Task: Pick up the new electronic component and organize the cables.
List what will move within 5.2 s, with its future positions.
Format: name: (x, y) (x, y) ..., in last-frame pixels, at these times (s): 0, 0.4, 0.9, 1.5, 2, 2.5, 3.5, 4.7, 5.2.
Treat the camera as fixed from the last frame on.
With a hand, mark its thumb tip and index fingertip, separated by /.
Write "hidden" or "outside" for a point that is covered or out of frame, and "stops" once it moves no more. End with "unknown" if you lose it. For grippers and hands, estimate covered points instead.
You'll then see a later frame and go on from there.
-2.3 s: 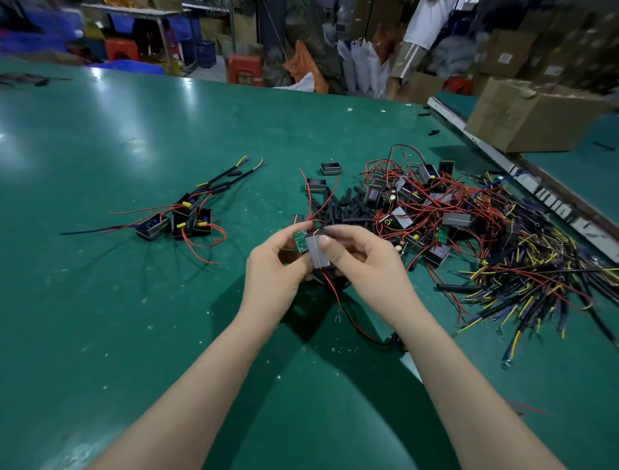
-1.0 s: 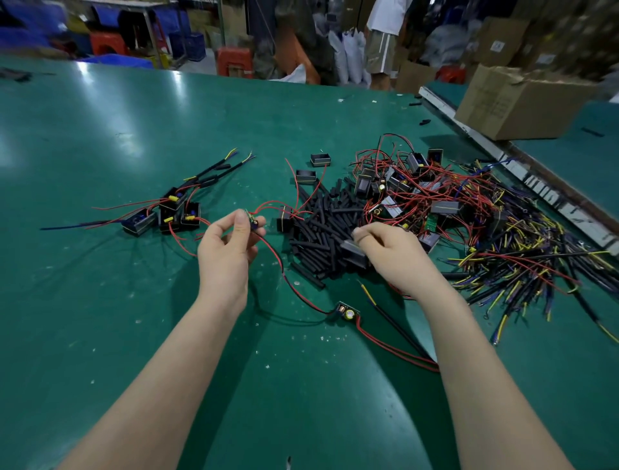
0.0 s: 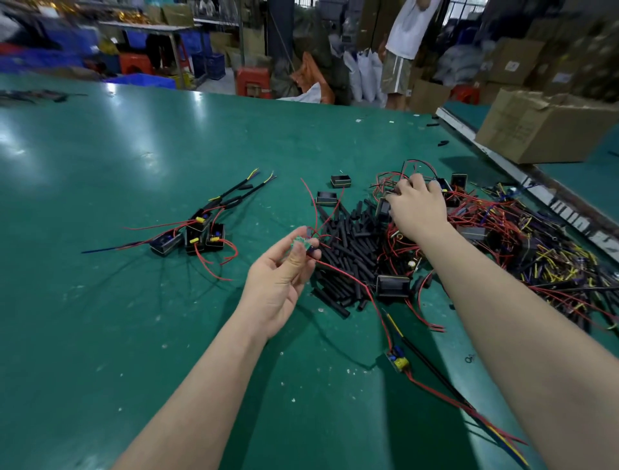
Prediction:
small green circuit board with red and black wires: (304, 244) (325, 252) (313, 244) (329, 244) (334, 250) (332, 253) (327, 258) (306, 254) (296, 249)
small green circuit board with red and black wires: (398, 360) (419, 364) (405, 374) (413, 383) (416, 386) (415, 381) (415, 394) (404, 382) (395, 375)
black plastic casing with yellow stripe: (384, 208) (374, 217) (360, 229) (339, 246) (362, 241) (336, 250) (336, 254) (312, 253) (302, 251)
left hand: (301, 244)/(308, 230) (322, 258)/(320, 240) (308, 250)/(304, 249) (324, 250)/(321, 240) (331, 259)/(325, 248) (329, 259)/(323, 249) (337, 254)/(334, 270) (306, 246)/(320, 248) (301, 244)/(312, 247)
right hand: (399, 209)/(398, 200) (390, 209)/(390, 201) (392, 198)/(386, 191) (337, 263)/(340, 243) (363, 248)/(373, 236) (338, 262)/(341, 243) (350, 258)/(345, 259) (362, 208)/(356, 206) (336, 203)/(331, 205)

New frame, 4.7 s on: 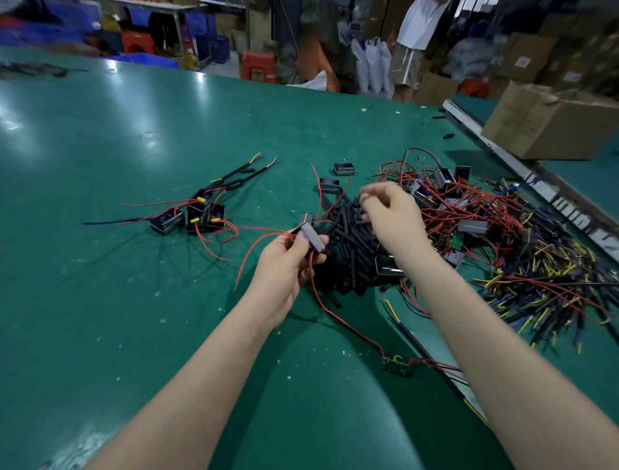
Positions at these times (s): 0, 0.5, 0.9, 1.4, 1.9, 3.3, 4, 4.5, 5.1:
small green circuit board with red and black wires: (306, 238) (295, 233) (298, 233) (303, 240) (284, 237) (312, 265) (312, 269) (315, 273) (311, 270)
small green circuit board with red and black wires: (397, 366) (391, 361) (389, 354) (396, 366) (382, 340) (373, 235) (344, 258) (346, 260) (395, 237)
black plastic casing with yellow stripe: (311, 237) (303, 236) (305, 232) (307, 235) (289, 241) (314, 266) (315, 272) (318, 276) (315, 270)
black plastic casing with yellow stripe: (330, 185) (326, 184) (353, 170) (321, 239) (309, 231) (330, 242) (337, 257) (340, 259) (394, 235)
left hand: (306, 231)/(319, 233) (301, 228)/(311, 231) (302, 224)/(314, 220) (333, 239)/(321, 219) (310, 225)/(300, 216) (326, 235)/(332, 229) (338, 246)/(341, 245) (341, 248)/(346, 252) (324, 241)/(324, 237)
right hand: (363, 195)/(358, 193) (337, 191)/(333, 193) (365, 189)/(359, 187) (335, 256)/(324, 232) (358, 355)/(354, 329) (368, 232)/(382, 217) (342, 259)/(344, 250) (338, 254)/(336, 239) (392, 231)/(388, 221)

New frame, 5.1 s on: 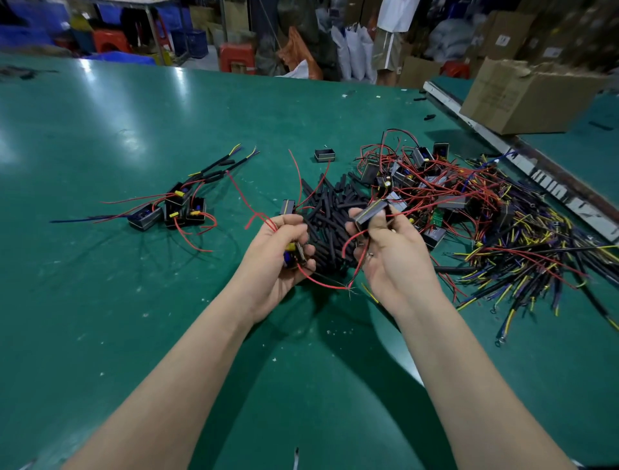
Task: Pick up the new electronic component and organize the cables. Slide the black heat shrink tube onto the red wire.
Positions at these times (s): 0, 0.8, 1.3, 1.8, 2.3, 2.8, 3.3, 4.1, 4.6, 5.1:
small green circuit board with red and black wires: (291, 254) (298, 237) (293, 233) (284, 213) (291, 200) (306, 347) (290, 203) (232, 209) (221, 249) (319, 276)
small green circuit board with red and black wires: (372, 215) (362, 218) (364, 222) (391, 209) (395, 201) (371, 208) (359, 289) (329, 260) (304, 265) (339, 270)
black plastic casing with yellow stripe: (295, 254) (302, 239) (298, 234) (287, 210) (291, 200) (306, 347) (290, 203) (232, 209) (217, 244) (319, 276)
black plastic casing with yellow stripe: (370, 213) (360, 217) (362, 220) (390, 208) (395, 200) (371, 206) (359, 289) (327, 260) (304, 265) (341, 271)
left hand: (303, 225)/(302, 221) (305, 233)/(310, 214) (296, 226)/(304, 216) (279, 203)/(283, 187) (297, 212)/(312, 208) (370, 280)/(368, 280) (335, 235)/(340, 233) (313, 216)/(315, 215) (266, 194)/(269, 193) (303, 210)/(342, 227)
right hand: (368, 210)/(364, 200) (361, 212)/(356, 206) (359, 217)/(357, 211) (390, 212)/(385, 207) (397, 207)/(392, 200) (371, 208)/(370, 212) (362, 198)/(343, 220) (336, 222)/(336, 226) (330, 217)/(306, 223) (355, 207)/(346, 204)

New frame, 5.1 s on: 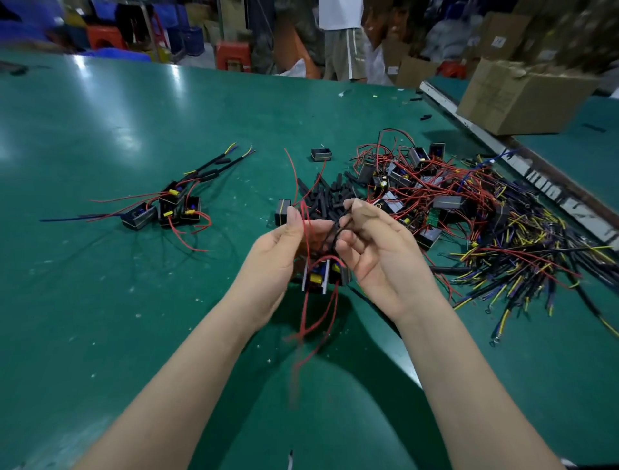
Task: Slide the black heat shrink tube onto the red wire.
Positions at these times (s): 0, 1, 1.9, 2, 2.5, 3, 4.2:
small green circuit board with red and black wires: (315, 277) (309, 292) (288, 298) (287, 297) (277, 293) (268, 309) (280, 315)
small green circuit board with red and black wires: (336, 271) (334, 293) (311, 300) (302, 296) (300, 291) (297, 311) (305, 317)
black plastic casing with yellow stripe: (315, 277) (312, 294) (289, 298) (288, 297) (278, 293) (269, 309) (281, 315)
black plastic casing with yellow stripe: (338, 272) (334, 293) (311, 300) (302, 296) (300, 291) (297, 311) (305, 317)
left hand: (300, 211)/(339, 228) (333, 238)/(340, 254) (324, 229)/(326, 248) (324, 234)/(326, 250) (304, 221)/(299, 237) (320, 248)/(325, 252) (330, 248)/(322, 255)
right hand: (352, 207)/(343, 204) (351, 210)/(366, 220) (336, 230)/(335, 239) (332, 235)/(333, 249) (331, 230)/(327, 219) (328, 231)/(325, 225) (329, 231)/(330, 247)

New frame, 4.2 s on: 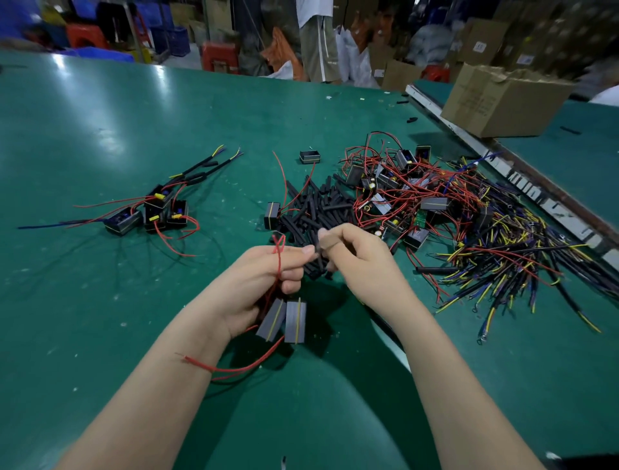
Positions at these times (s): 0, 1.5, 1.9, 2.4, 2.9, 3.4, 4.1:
small green circuit board with red and black wires: (270, 320) (266, 323) (268, 315) (269, 318) (262, 328) (286, 309) (282, 315)
small green circuit board with red and black wires: (295, 322) (289, 324) (293, 311) (291, 316) (285, 325) (310, 321) (308, 334)
black plastic casing with yellow stripe: (271, 320) (267, 323) (269, 315) (270, 318) (265, 328) (286, 309) (282, 315)
black plastic casing with yellow stripe: (295, 322) (289, 324) (293, 311) (291, 316) (287, 321) (310, 321) (308, 334)
left hand: (319, 252)/(311, 259) (311, 258)/(314, 262) (304, 246)/(305, 254) (305, 249)/(306, 255) (305, 260)/(287, 281) (316, 254)/(325, 264) (309, 245)/(309, 263)
right hand: (318, 235)/(319, 250) (307, 241)/(309, 251) (325, 221)/(320, 225) (311, 244)/(314, 272) (294, 255)/(295, 241) (319, 234)/(318, 242) (319, 233)/(311, 227)

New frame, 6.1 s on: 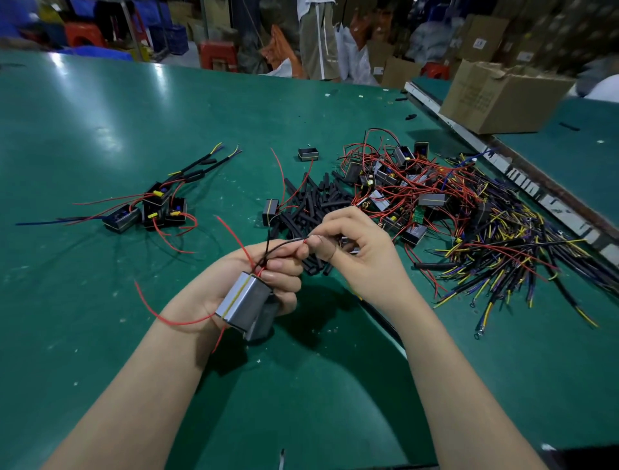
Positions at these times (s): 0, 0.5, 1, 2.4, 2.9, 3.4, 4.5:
small green circuit board with red and black wires: hidden hidden hidden (274, 304) (274, 308) (276, 306) (292, 303)
small green circuit board with red and black wires: (244, 301) (269, 306) (264, 295) (306, 311) (307, 314) (309, 313) (321, 310)
black plastic casing with yellow stripe: (262, 320) (252, 301) hidden (275, 305) (275, 308) (277, 308) (292, 306)
black plastic casing with yellow stripe: (244, 301) (269, 306) (264, 295) (308, 312) (310, 315) (312, 313) (324, 310)
black heat shrink tube: hidden hidden hidden (317, 233) (314, 251) (315, 240) (320, 253)
right hand: (309, 237)/(308, 237) (323, 228)/(319, 240) (292, 275)/(285, 265) (326, 208)/(334, 188) (304, 233)/(324, 193) (299, 251)/(320, 206) (316, 228)/(315, 227)

